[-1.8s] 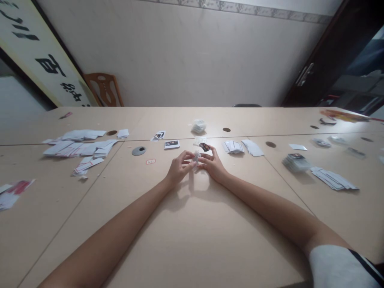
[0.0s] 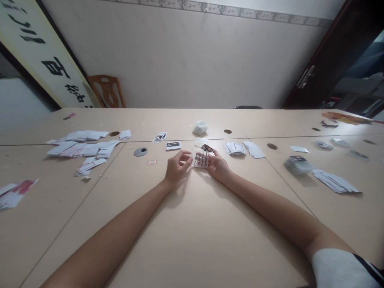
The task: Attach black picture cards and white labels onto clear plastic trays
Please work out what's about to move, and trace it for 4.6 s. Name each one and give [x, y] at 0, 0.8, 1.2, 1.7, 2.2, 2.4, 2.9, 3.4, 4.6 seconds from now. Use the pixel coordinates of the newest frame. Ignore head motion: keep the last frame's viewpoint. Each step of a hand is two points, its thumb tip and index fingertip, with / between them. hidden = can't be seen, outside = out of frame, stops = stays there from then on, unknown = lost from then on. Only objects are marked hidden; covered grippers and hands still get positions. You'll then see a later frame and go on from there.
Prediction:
clear plastic tray: [202, 161] [200, 163] [200, 163] [200, 163] [201, 165] [200, 166] [199, 167] stops
black picture card: [207, 148] [203, 147] [204, 146] [208, 146] [208, 155] [204, 158] [201, 162] stops
left hand: [193, 158]/[191, 155] [194, 163]/[194, 163] [196, 164]/[191, 164] [197, 162]/[195, 156] [199, 164]/[198, 156] [200, 163]/[195, 158] [197, 162]/[195, 159] stops
right hand: [207, 156]/[209, 148] [201, 161]/[204, 146] [201, 161]/[204, 145] [202, 159]/[209, 145] [208, 155]/[208, 154] [204, 158]/[203, 158] [201, 160]/[200, 161] stops

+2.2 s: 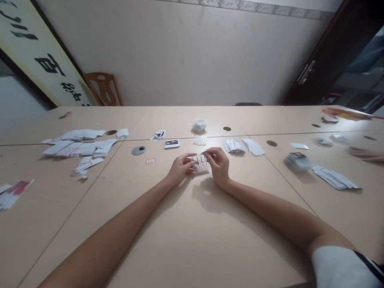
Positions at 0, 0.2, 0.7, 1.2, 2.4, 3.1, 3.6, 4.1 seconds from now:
black picture card: [207, 153] [203, 156] [199, 160] stops
right hand: [207, 153]/[207, 152] [203, 156]/[202, 156] [200, 158]/[199, 159] stops

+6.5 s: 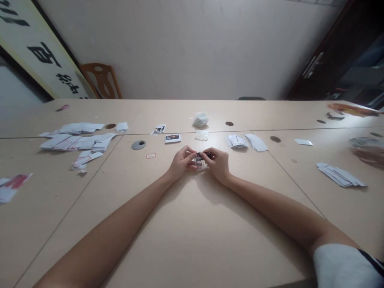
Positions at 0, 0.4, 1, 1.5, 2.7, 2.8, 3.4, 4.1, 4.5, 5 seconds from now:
right hand: [202, 153]/[201, 156] [204, 151]/[201, 156] [205, 147]/[204, 159] [202, 150]/[207, 160] [206, 150]/[209, 156] [206, 150]/[208, 156] [207, 151]/[209, 156] [205, 150]/[206, 153] [206, 148]/[206, 155] [205, 151]/[202, 149]

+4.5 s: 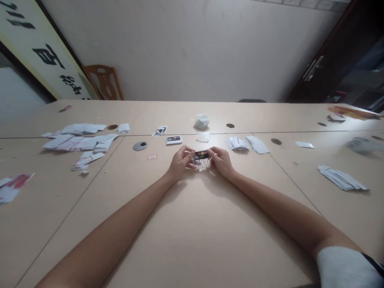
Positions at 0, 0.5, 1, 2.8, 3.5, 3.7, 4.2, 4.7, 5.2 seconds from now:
clear plastic tray: [202, 161] [200, 158] [201, 153] hidden [292, 161] stops
black picture card: [202, 155] [198, 152] [198, 149] hidden [289, 156] stops
clear plastic tray: hidden hidden hidden hidden [201, 121] [199, 121] [198, 124] [197, 157] [199, 159]
left hand: [197, 152]/[193, 154] [198, 157]/[192, 151] [196, 156]/[190, 149] [178, 153]/[174, 143] [180, 154]/[174, 146] [180, 155]/[175, 146] [181, 154]/[176, 147] [178, 153]/[179, 146] [177, 153]/[179, 149]
right hand: [208, 149]/[207, 156] [206, 152]/[203, 151] [199, 158]/[203, 144] unknown

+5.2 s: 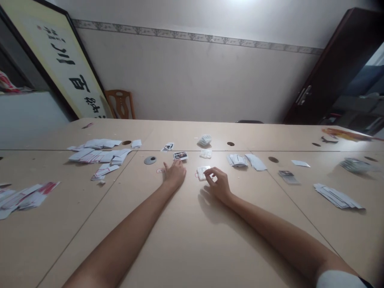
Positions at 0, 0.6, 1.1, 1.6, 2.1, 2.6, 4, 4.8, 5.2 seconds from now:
black picture card: [181, 155] [182, 149] [208, 163] [202, 167] [201, 167] [203, 169] stops
left hand: [183, 168]/[185, 164] [182, 164]/[184, 154] [199, 176]/[205, 177] [201, 172]/[203, 170] [201, 171]/[202, 170] [202, 172]/[203, 172] stops
right hand: [208, 175]/[204, 178] [208, 173]/[206, 175] [211, 167]/[209, 170] [205, 171]/[205, 175] [203, 173]/[203, 173] [204, 174]/[205, 176] stops

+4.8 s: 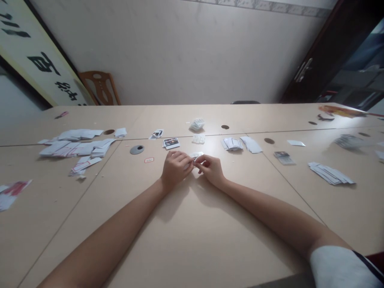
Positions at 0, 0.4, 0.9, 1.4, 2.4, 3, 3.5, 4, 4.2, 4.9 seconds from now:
black picture card: [194, 157] [194, 157] [192, 157] [191, 155] [189, 155] [187, 152] [184, 154] [183, 156] [183, 153] [187, 154]
white card backing paper: hidden hidden hidden [193, 159] [193, 157] [195, 156] [199, 154] [214, 141] [228, 138] [230, 141]
left hand: [192, 161]/[193, 163] [192, 161]/[193, 163] [191, 160]/[192, 162] [187, 158]/[188, 159] [189, 157]/[187, 158] [185, 155]/[185, 156] [184, 156]/[184, 156] [181, 156]/[184, 156] [183, 155]/[184, 152] [187, 154]/[185, 156]
right hand: [193, 163]/[196, 165] [194, 162]/[196, 165] [193, 163]/[197, 165] [196, 161]/[200, 163] [197, 160]/[201, 162] [203, 156]/[204, 158] [209, 152]/[211, 154] [218, 146]/[221, 148] [226, 143]/[231, 145] [226, 141]/[230, 143]

